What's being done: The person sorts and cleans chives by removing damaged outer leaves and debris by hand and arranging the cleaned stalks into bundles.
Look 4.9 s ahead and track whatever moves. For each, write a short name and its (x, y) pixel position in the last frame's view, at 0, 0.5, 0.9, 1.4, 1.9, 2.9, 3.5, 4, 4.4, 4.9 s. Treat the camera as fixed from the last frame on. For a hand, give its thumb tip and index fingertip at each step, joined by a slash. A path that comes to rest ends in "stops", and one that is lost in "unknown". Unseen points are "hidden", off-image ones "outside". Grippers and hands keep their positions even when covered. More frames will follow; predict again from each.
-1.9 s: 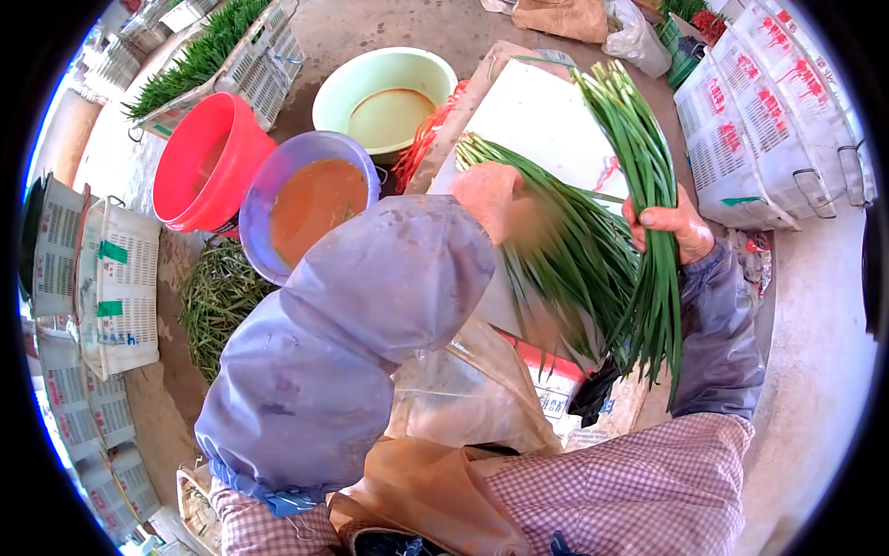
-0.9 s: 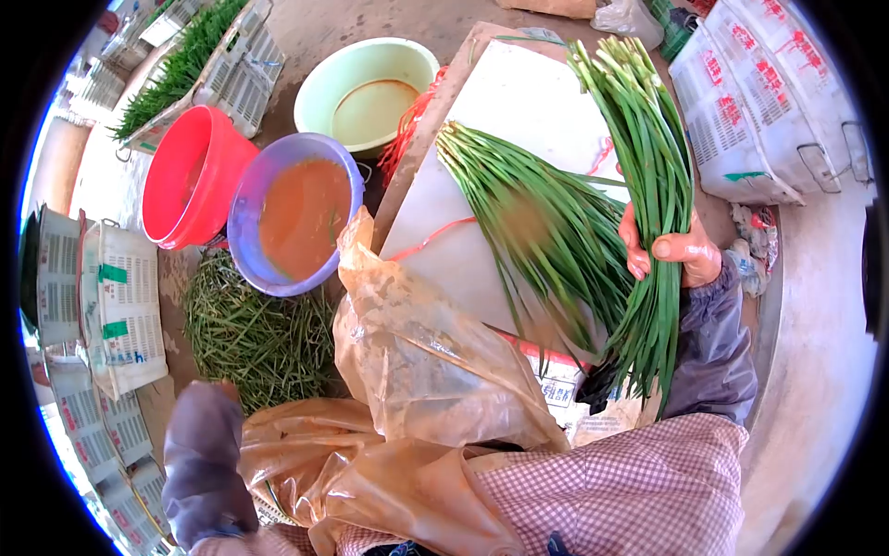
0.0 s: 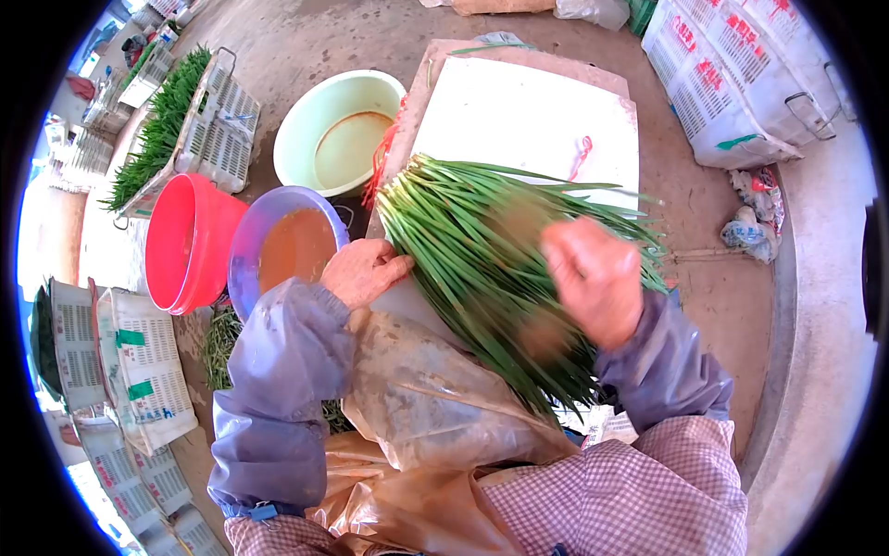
single chive stalk: hidden (539, 176) (526, 199) (539, 218) (462, 48) hidden hidden hidden hidden hidden
left hand: (410, 263)/(392, 268) (443, 224)/(452, 204) (493, 276)/(524, 247) (478, 272)/(502, 209) (479, 270)/(494, 220) (211, 453)/(214, 456) (238, 508)/(234, 502) (261, 539)/(248, 530) outside (297, 555)/(289, 553)
right hand: (547, 248)/(549, 234) (554, 215)/(549, 199) (539, 211)/(525, 212) (570, 225)/(544, 224) (568, 95)/(507, 67) (136, 415)/(161, 419) (306, 327)/(312, 327) (280, 293)/(284, 294) (232, 331)/(232, 330) (283, 436)/(276, 436)

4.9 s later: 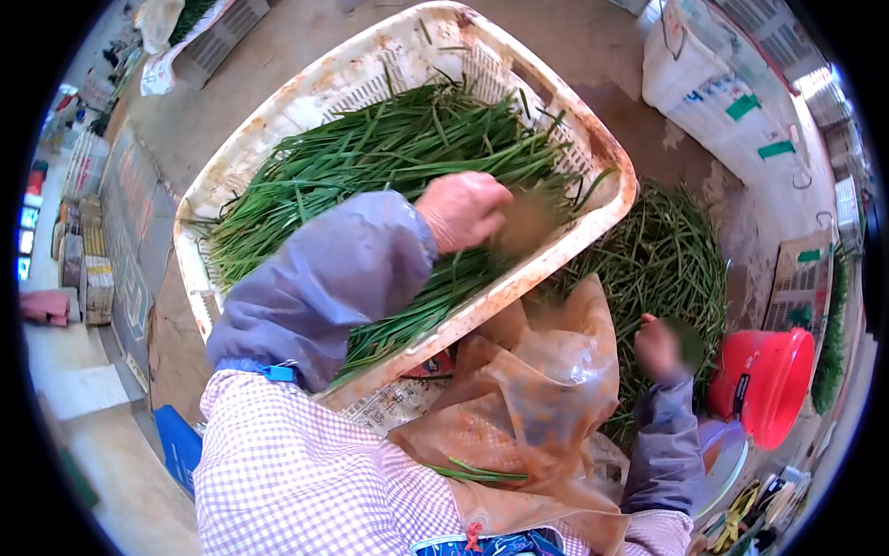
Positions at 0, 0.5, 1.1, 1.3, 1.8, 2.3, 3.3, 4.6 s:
left hand: (497, 220)/(504, 197) (628, 245)/(644, 234) (756, 463)/(752, 460) (753, 521)/(747, 520) (646, 225)/(654, 209) (532, 243)/(531, 188) (515, 222)/(530, 172) (521, 213)/(528, 186)
right hand: (637, 339)/(640, 323) (656, 254)/(652, 248) (717, 255)/(713, 248) (738, 264)/(737, 260) (792, 250)/(787, 242) (653, 303)/(647, 299) (602, 331)/(597, 329) (572, 347)/(567, 348)

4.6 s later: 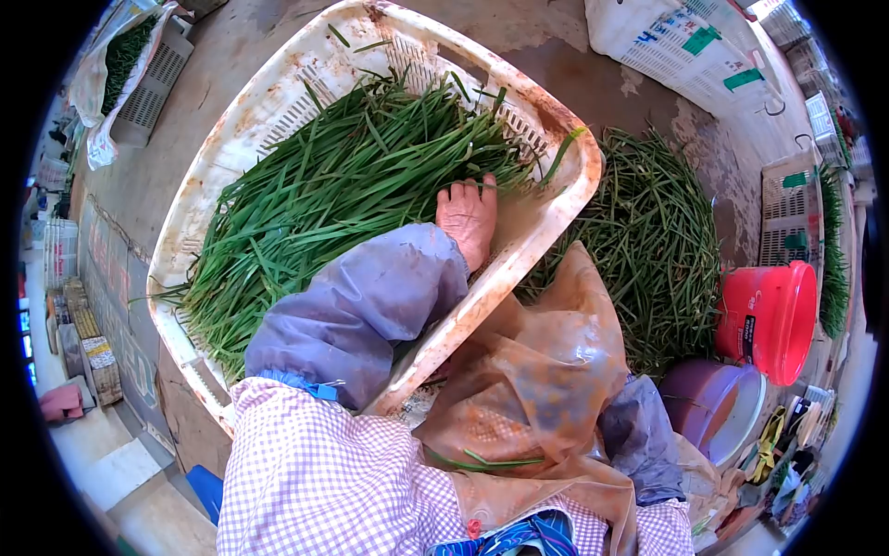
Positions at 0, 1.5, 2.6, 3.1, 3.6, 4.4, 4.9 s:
thick bunch of untrimmed chives: (465, 174) (411, 206) (410, 234) (374, 225) (393, 213) (389, 210) (382, 223)
left hand: (481, 205)/(483, 175) (390, 233)/(380, 150) (445, 231)/(420, 138) (298, 152)/(298, 126) (339, 207)/(336, 193) (356, 210)/(348, 198) (319, 135)/(341, 128)
right hand: (565, 330)/(560, 330) (412, 147)/(436, 119) (379, 163)/(404, 118) (363, 144)/(371, 124) (386, 123)/(404, 104) (388, 127)/(401, 112) (381, 143)/(387, 129)

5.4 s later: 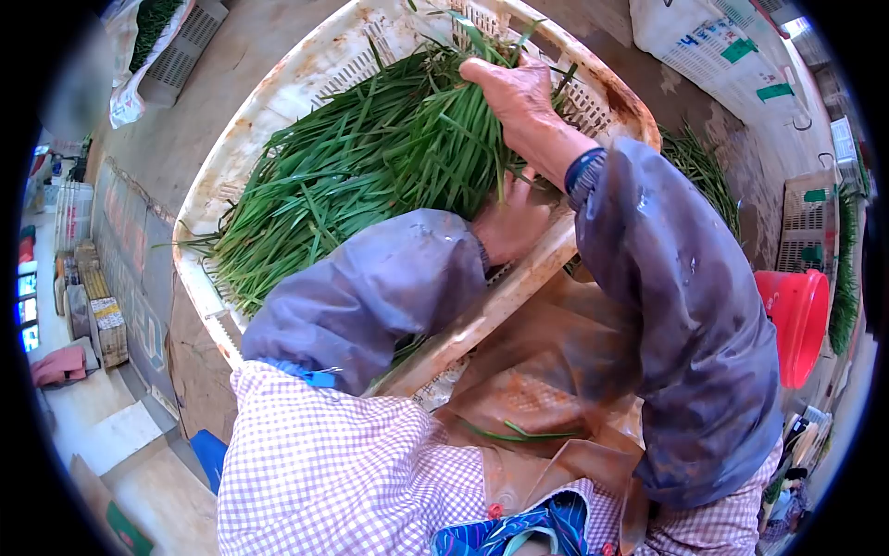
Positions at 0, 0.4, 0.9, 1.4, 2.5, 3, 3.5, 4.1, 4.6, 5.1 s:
thick bunch of untrimmed chives: (456, 143) (505, 106) (766, 213) (831, 286) (676, 478) (685, 473) (688, 431) (688, 400) (628, 342) (626, 326)
left hand: (550, 216)/(540, 174) (522, 240)/(509, 193) (486, 263)/(493, 251) unknown
right hand: (464, 65)/(474, 59) outside unknown

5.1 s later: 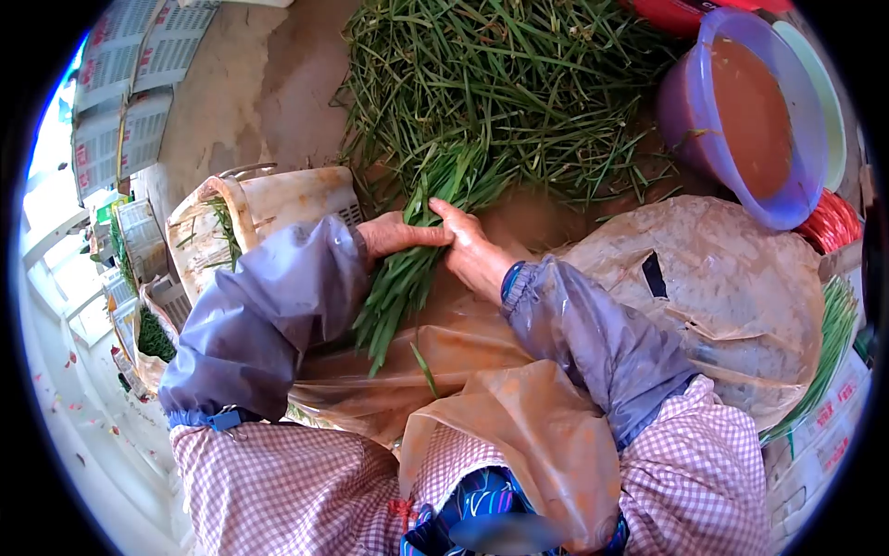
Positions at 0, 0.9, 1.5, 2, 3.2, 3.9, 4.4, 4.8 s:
thick bunch of untrimmed chives: (424, 229) (364, 67) (284, 209) (288, 292) (307, 283) (305, 304) (304, 307) (320, 323)
left hand: (449, 235)/(445, 237) (292, 154)/(298, 116) (263, 386)/(249, 326) (307, 404)/(293, 376) (329, 398)/(294, 363) (322, 402)/(283, 370) (323, 398)/(282, 363) (319, 405)/(271, 363)
right hand: (434, 198)/(424, 207) (375, 211)/(346, 219) (455, 87)/(407, 79) outside (368, 322)/(367, 275) (367, 183)/(376, 171) (282, 305)/(237, 320) (268, 370)/(184, 361)

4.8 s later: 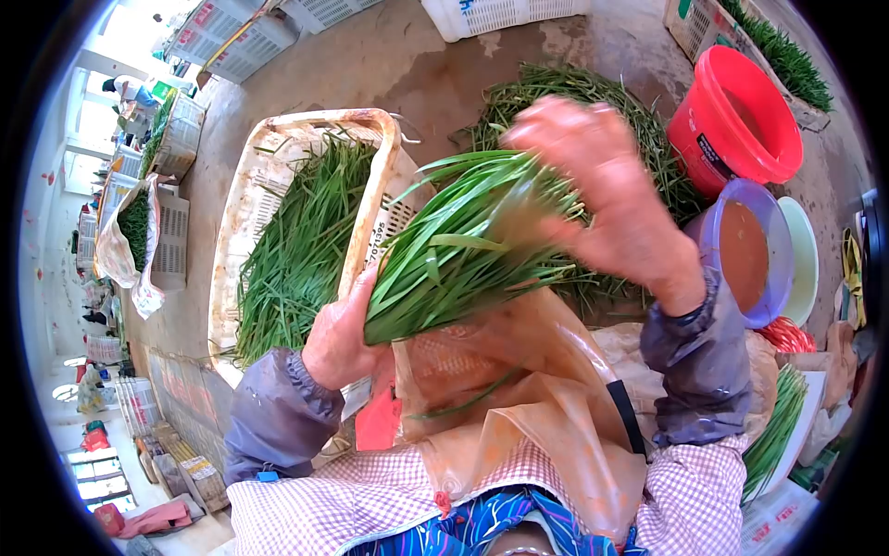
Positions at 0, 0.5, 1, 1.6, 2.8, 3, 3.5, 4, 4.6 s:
thick bunch of untrimmed chives: (458, 250) (472, 255) (472, 259) (480, 252) (473, 257) (479, 265) (487, 288) (489, 295) (481, 301)
left hand: (385, 331)/(379, 262) (385, 333)/(379, 256) (402, 332)/(388, 254) (395, 333)/(382, 267) (394, 336)/(377, 277) (395, 337)/(385, 285) (390, 337)/(419, 297) (397, 342)/(431, 318) (398, 343)/(438, 323)
right hand: (540, 203)/(522, 145) (652, 93)/(635, 97) (543, 250)/(540, 238) (704, 141)/(700, 159) (553, 212)/(555, 191) (578, 216)/(580, 212) (533, 260)/(522, 219) (639, 166)/(630, 175) (495, 250)/(489, 237)

